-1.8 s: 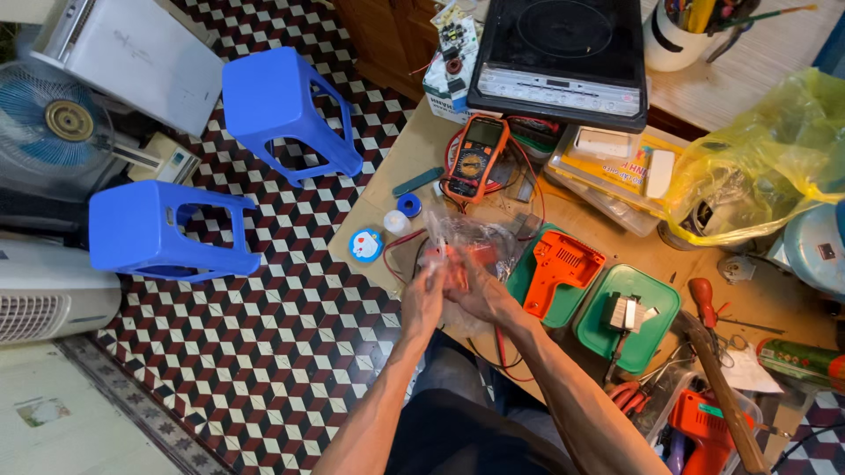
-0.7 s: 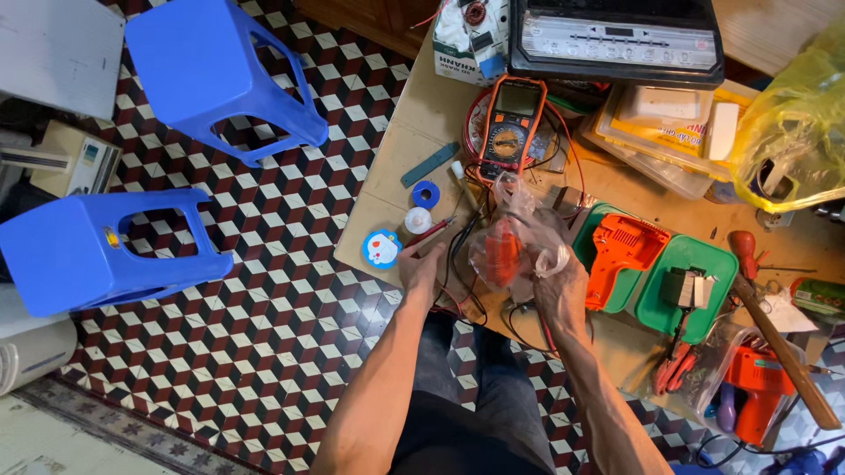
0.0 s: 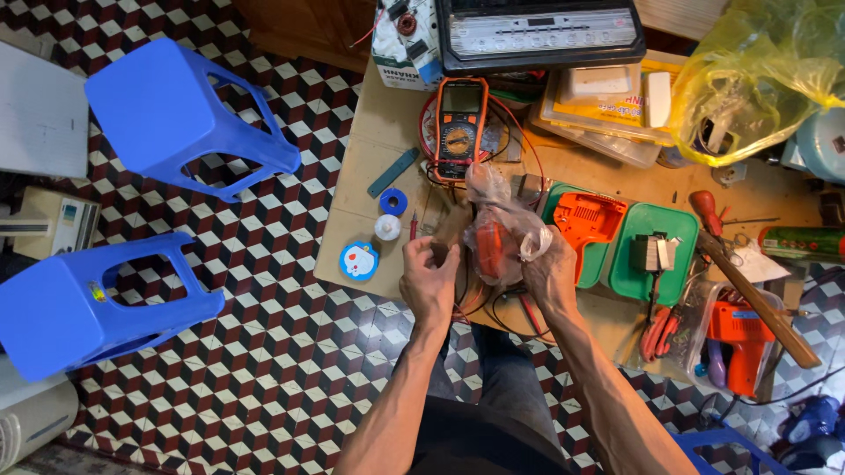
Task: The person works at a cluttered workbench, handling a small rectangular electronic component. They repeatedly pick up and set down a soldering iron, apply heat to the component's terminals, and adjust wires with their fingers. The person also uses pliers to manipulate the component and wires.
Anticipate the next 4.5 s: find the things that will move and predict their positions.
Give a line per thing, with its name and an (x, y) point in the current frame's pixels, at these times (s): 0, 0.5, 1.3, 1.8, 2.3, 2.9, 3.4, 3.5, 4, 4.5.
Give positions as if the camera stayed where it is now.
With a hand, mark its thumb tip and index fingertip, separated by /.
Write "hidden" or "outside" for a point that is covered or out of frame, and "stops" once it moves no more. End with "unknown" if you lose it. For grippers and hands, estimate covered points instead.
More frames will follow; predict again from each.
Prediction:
clear plastic bag with orange parts: (499, 235) (514, 238) (474, 242) stops
wooden block: hidden (508, 227) (594, 284) (558, 292) (654, 314) (648, 295) (639, 285) stops
soldering gun transformer: (652, 255) (652, 255) (668, 269) (660, 265) (733, 298) (743, 304) (722, 287) (718, 284) (709, 277) (706, 274)
orange soldering gun casing half: (586, 223) (586, 223) (586, 223) (586, 223) (586, 223) (586, 223) (598, 219) (587, 217) (577, 221) (446, 245)
left hand: (456, 250)/(433, 244) (470, 268)/(439, 239) (525, 288)/(502, 272) (482, 300)/(474, 290) (585, 310)/(569, 294) (583, 302)/(575, 295) (597, 255)/(559, 228) (592, 245)/(551, 216) (557, 233)/(545, 224) (436, 264)/(426, 261)
right hand: (520, 233)/(523, 233) (486, 271)/(501, 243) (640, 271)/(689, 265) (638, 270)/(668, 267) (718, 303)/(748, 293) (729, 308)/(759, 297) (714, 295)/(738, 284) (711, 291)/(737, 276) (702, 287)/(726, 274) (699, 284)/(724, 270)

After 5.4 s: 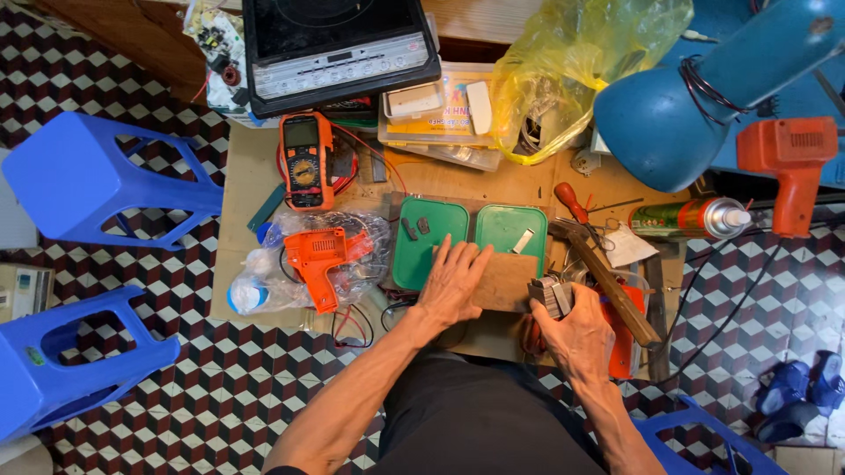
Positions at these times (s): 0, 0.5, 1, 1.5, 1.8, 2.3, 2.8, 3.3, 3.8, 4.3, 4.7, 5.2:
wooden block: (499, 282) (490, 263) (476, 258) stops
soldering gun transformer: (552, 296) (516, 275) (489, 256) (490, 259) (490, 259) (490, 259) (490, 259) (494, 252) (495, 261) stops
green plastic tray: (429, 243) (429, 243) (429, 243) (429, 243) (444, 241) (446, 241) (438, 239) stops
small metal strip: (523, 241) (523, 241) (523, 241) (523, 241) (523, 241) (523, 241) (523, 227) (530, 282) (475, 278) (452, 267) stops
left hand: (477, 314)/(488, 245) (476, 297)/(485, 225) (459, 273)/(446, 229) (397, 245)/(388, 235) (402, 230)/(400, 232) (412, 226)/(405, 224) (401, 276)/(391, 266) (500, 277)/(502, 246) (468, 287)/(473, 280) (446, 263)/(450, 267) (447, 259)/(449, 257) (450, 252)/(445, 248)
right hand: (535, 305)/(569, 287) (505, 287)/(533, 266) (485, 278)/(510, 238) (548, 225)/(553, 235) (548, 246)/(541, 238) (554, 242)/(554, 239) (541, 221)/(538, 223) (544, 290)/(539, 286) (512, 286)/(510, 287) (498, 262)/(508, 258) (515, 270)/(508, 274) (500, 271)/(510, 268)

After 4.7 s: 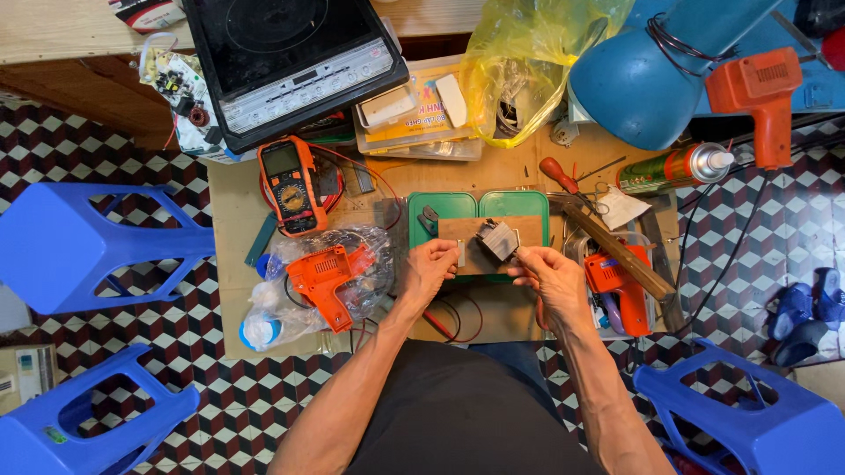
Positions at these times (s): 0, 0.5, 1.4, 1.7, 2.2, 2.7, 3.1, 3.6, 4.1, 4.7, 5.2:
left hand: (456, 250)/(456, 248) (459, 244)/(452, 241) (499, 268)/(483, 239) (499, 268)/(484, 235) (500, 265)/(483, 237) (502, 265)/(484, 237) (500, 264)/(484, 235) (499, 262)/(488, 233) (501, 263)/(489, 232) (501, 258)/(486, 232) (501, 241)/(479, 229)
right hand: (525, 248)/(518, 253) (510, 252)/(520, 247) (505, 250)/(514, 244) (504, 252)/(513, 246) (526, 255)/(526, 252) (511, 262)/(517, 250) (506, 258)/(513, 250) (508, 258)/(516, 251) (539, 252)/(535, 240) (497, 290)/(497, 280) (499, 254)/(508, 230)

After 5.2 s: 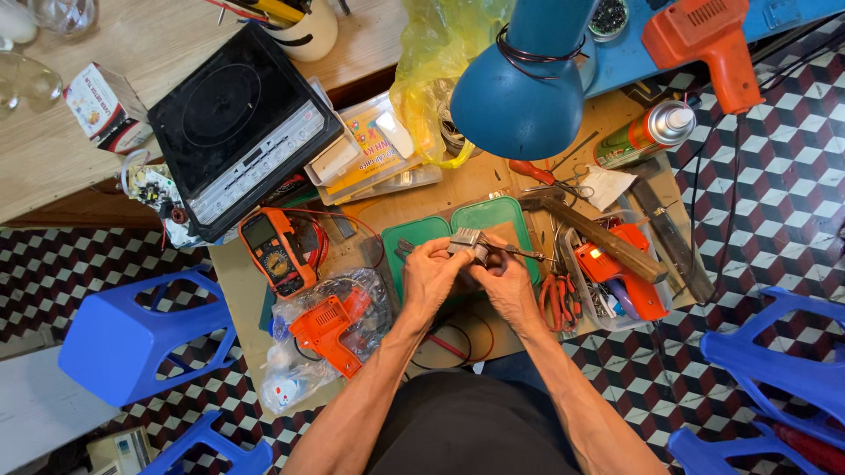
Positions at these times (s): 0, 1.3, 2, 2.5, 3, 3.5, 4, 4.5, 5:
soldering gun transformer: (467, 244) (504, 242) (504, 232) (501, 235) (501, 234) (499, 235) (497, 238) (497, 237) (495, 229)
left hand: (469, 254)/(452, 244) (483, 228)/(484, 218) (480, 212)/(487, 211) (478, 218)/(487, 216) (479, 218)/(485, 215) (477, 219)/(483, 215) (475, 222)/(480, 220) (476, 222)/(480, 218) (486, 223)/(484, 218)
right hand: (470, 267)/(478, 239) (516, 243)/(501, 219) (515, 230)/(500, 217) (511, 232)/(498, 219) (510, 232)/(497, 219) (504, 235)/(497, 224) (500, 240)/(497, 224) (500, 239)/(493, 225) (491, 228)/(502, 230)

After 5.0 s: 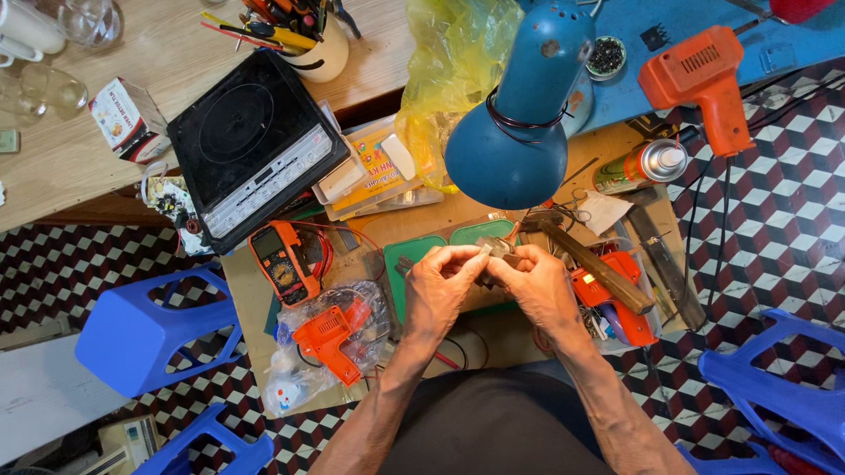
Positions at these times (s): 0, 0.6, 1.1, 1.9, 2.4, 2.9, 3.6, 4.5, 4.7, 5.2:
soldering gun transformer: (492, 260) (488, 261) (490, 265) (490, 265) (490, 266) (490, 283) (498, 291) (478, 271) (485, 275) (488, 276)
left hand: (483, 256)/(482, 250) (469, 256)/(471, 242) (473, 288)/(477, 244) (468, 287)/(470, 247) (470, 287)/(469, 248) (486, 332)/(485, 255) (485, 311)/(488, 260) (487, 291)/(468, 252) (500, 285)/(476, 255) (496, 287)/(480, 252)
right hand: (489, 259)/(501, 259) (481, 264)/(496, 257) (484, 256)/(497, 265) (478, 261)/(506, 260) (477, 261)/(503, 256) (510, 257)/(498, 277) (509, 257)/(497, 279) (504, 273)/(504, 256) (491, 279)/(495, 252) (491, 283)/(508, 250)

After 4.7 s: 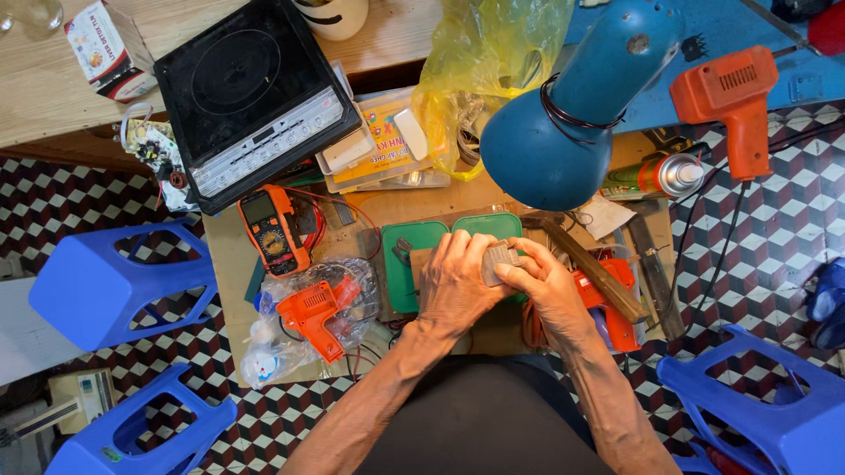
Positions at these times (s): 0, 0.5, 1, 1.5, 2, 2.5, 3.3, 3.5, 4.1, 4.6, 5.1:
soldering gun transformer: (498, 264) (502, 265) (511, 268) (512, 282) (513, 298) (512, 301) (515, 303) (517, 304) (518, 303) (481, 286) (487, 241)
left hand: (514, 276)/(494, 243) (511, 278)/(500, 240) (510, 288)/(507, 242) (499, 300)/(508, 257) (498, 308)/(514, 268) (496, 295)/(515, 269) (498, 315)/(514, 284) (494, 313)/(514, 286) (493, 315)/(510, 279) (458, 290)/(469, 256) (460, 238)/(488, 224)
right hand: (505, 269)/(507, 241) (504, 273)/(523, 240) (507, 279)/(525, 239) (543, 256)/(518, 251) (535, 279)/(520, 266) (536, 288)/(521, 280) (535, 293)/(518, 285) (536, 291)/(524, 287) (534, 290)/(516, 281) (517, 261)/(494, 265) (503, 258)/(504, 223)

